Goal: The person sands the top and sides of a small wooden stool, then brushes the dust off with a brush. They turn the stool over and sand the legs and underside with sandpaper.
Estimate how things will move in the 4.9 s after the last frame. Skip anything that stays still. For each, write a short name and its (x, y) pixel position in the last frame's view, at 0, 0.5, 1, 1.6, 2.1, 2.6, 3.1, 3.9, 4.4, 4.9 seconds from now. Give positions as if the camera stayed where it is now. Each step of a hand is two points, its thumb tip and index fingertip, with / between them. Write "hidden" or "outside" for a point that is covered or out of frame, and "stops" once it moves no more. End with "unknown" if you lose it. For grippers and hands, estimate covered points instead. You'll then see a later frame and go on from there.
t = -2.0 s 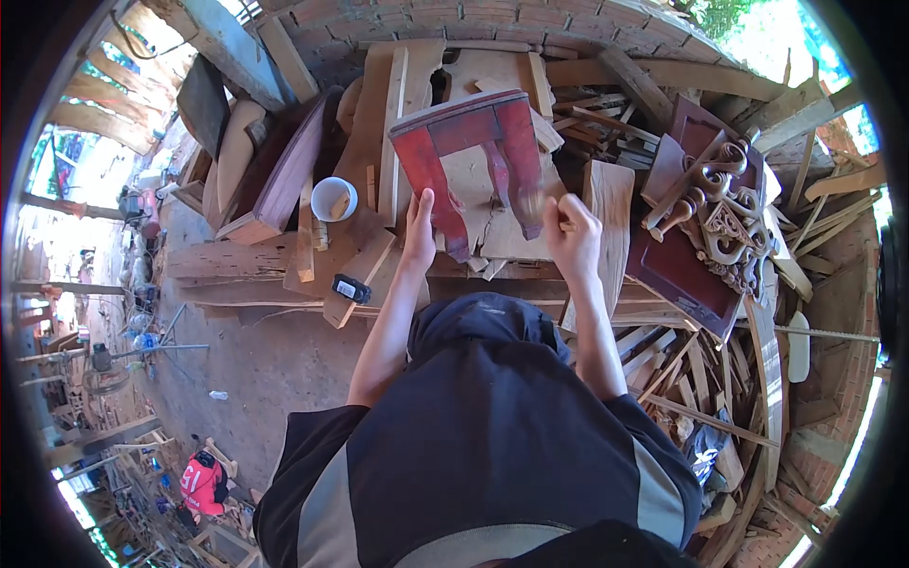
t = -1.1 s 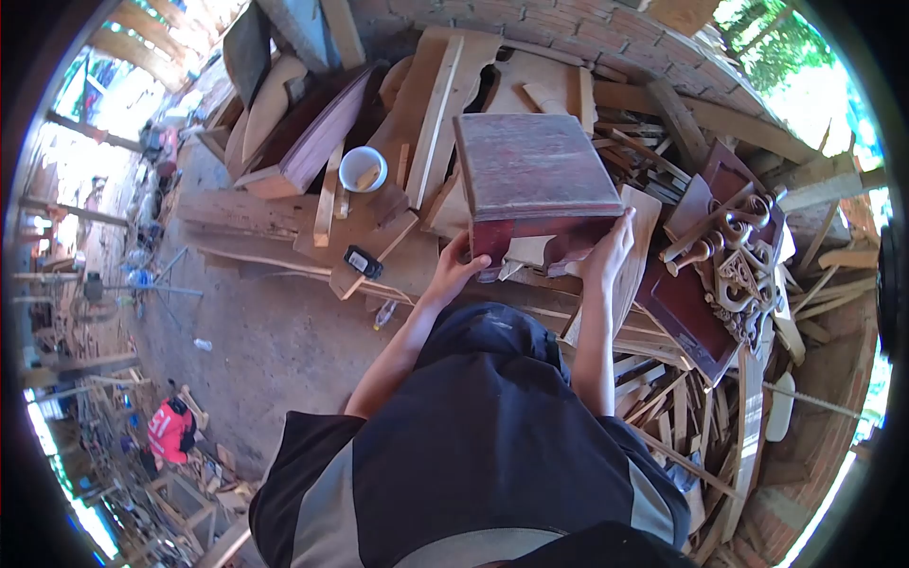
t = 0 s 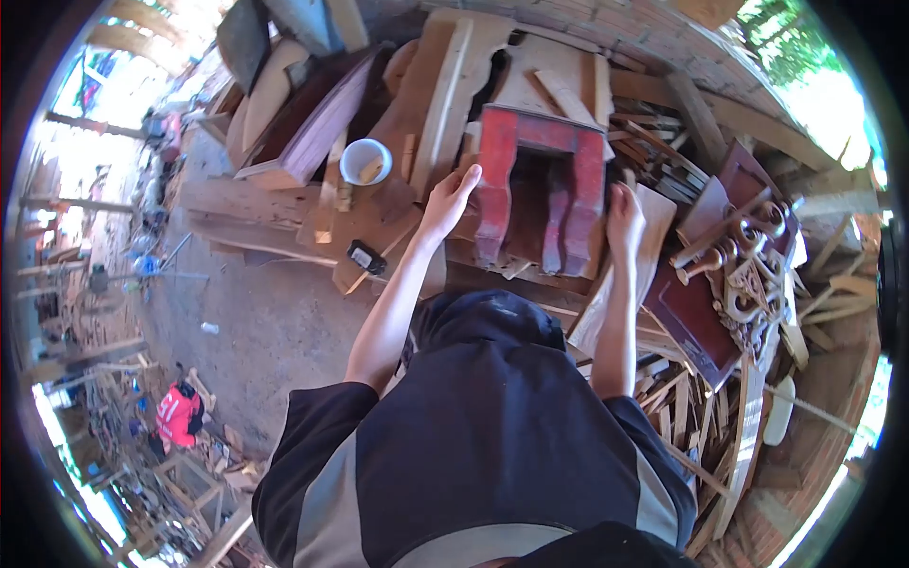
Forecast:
wooden-handled paintbrush: (626, 179) (643, 247) stops
sheet of sandpaper: (396, 197) (396, 197) (391, 194) (435, 196) (523, 269) (605, 245) (548, 192) (558, 192) (534, 211) (536, 222)
left hand: (471, 168)/(472, 190) (379, 173)/(367, 174) (401, 199)/(391, 193) (388, 205)/(399, 211) (479, 239)/(488, 240) (518, 180)/(503, 155) (514, 167)/(494, 136) (512, 168)/(494, 138) (519, 155)/(501, 110) (520, 154)/(510, 109)
right hand: (617, 189)/(617, 186) (604, 263)/(618, 245) (593, 262)/(610, 248) (576, 268)/(578, 265) (596, 271)/(589, 250) (611, 253)/(620, 242) (541, 213)/(556, 196) (559, 219)/(556, 195) (539, 233)/(548, 206) (548, 242)/(549, 207)

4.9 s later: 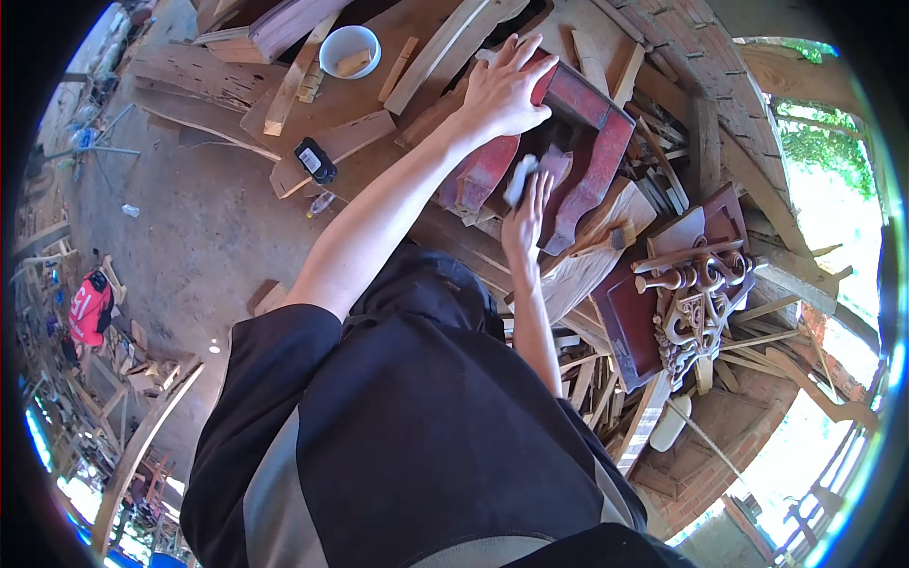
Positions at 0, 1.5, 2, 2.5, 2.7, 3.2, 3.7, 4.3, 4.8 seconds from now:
sheet of sandpaper: (521, 179) (540, 154) (546, 161) (539, 156) (519, 194) (536, 166) (517, 170) (480, 169) (488, 161)
right hand: (523, 202)/(539, 168) (528, 178)/(554, 157) (525, 184)/(552, 164) (525, 179)/(557, 159) (508, 214)/(540, 188) (517, 187)/(549, 166) (494, 194)/(526, 169) (440, 185)/(467, 153) (454, 180)/(477, 149)

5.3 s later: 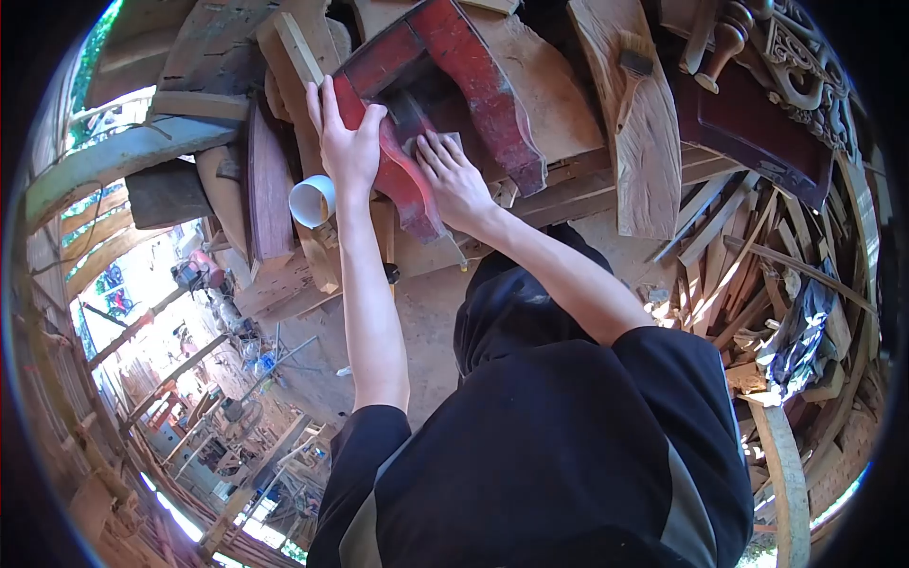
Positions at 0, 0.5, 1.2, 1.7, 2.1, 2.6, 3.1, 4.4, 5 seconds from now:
sheet of sandpaper: (443, 146) (441, 156) (443, 155) (465, 241) (368, 159) (413, 216) (351, 146) (403, 146) (390, 138)
right hand: (435, 187)/(424, 153) (430, 198)/(417, 156) (440, 205)/(420, 164) (493, 265)/(466, 238) (374, 200)/(342, 164) (418, 234)/(383, 201) (359, 170)/(336, 137) (408, 161)/(403, 156) (395, 162)/(386, 129)

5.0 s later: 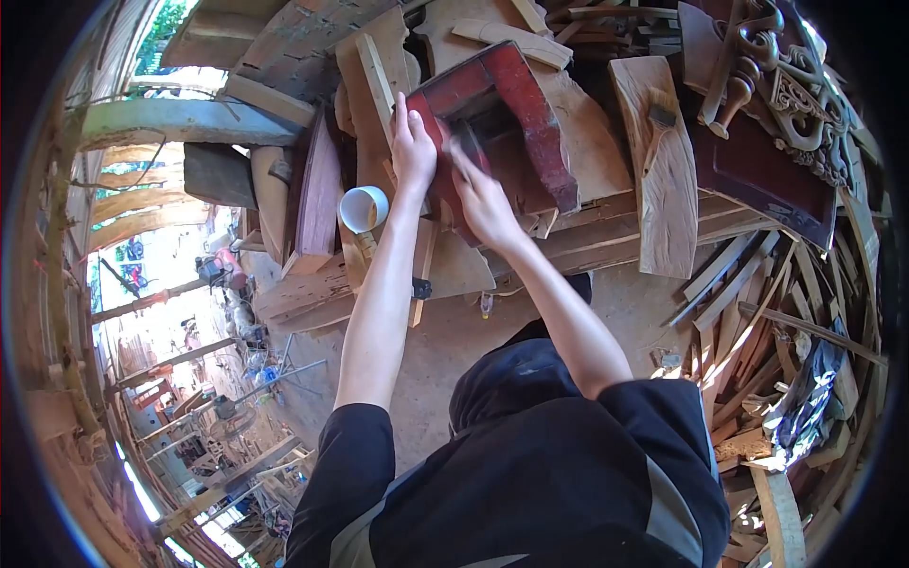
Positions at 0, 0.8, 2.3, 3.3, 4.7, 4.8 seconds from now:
sheet of sandpaper: (457, 149) (465, 184) (453, 149) (480, 183) (391, 197) (399, 172)
left hand: (414, 110)/(400, 91) (413, 110)/(400, 91) (414, 108)/(404, 90) (413, 108)/(403, 89) (397, 197)/(382, 186) (411, 173)/(391, 162)
right hand: (459, 169)/(454, 142) (443, 203)/(463, 158) (445, 158)/(451, 160) (481, 218)/(482, 182) (500, 134)/(488, 88) (506, 98)/(506, 52)

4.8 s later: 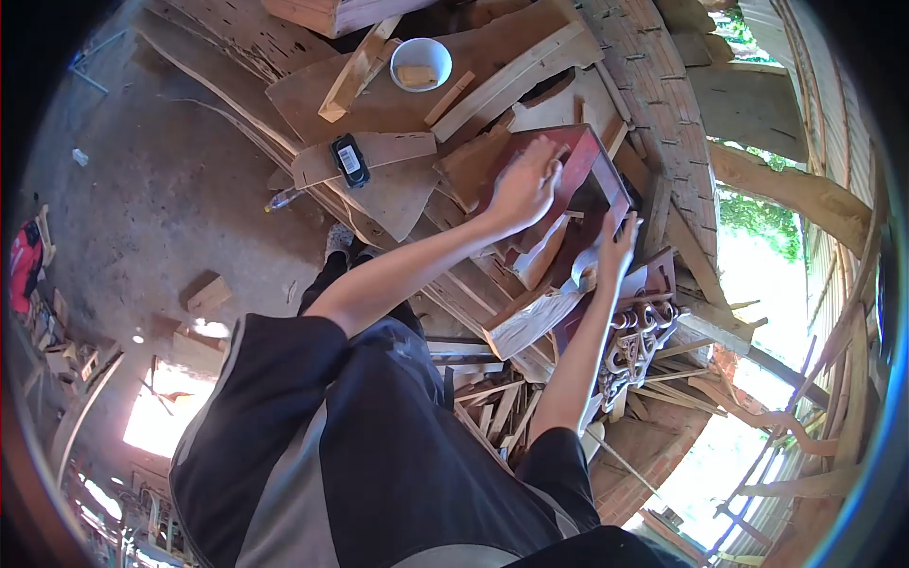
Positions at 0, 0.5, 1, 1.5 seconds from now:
sheet of sandpaper: (547, 153) (548, 184) (556, 171) (520, 233)
left hand: (555, 172)/(553, 143) (553, 208)/(545, 176) (569, 186)/(562, 156) (521, 266)/(527, 229)
right hand: (599, 216)/(625, 207) (596, 213)/(625, 215) (624, 220)/(624, 214) (613, 218)/(619, 219)

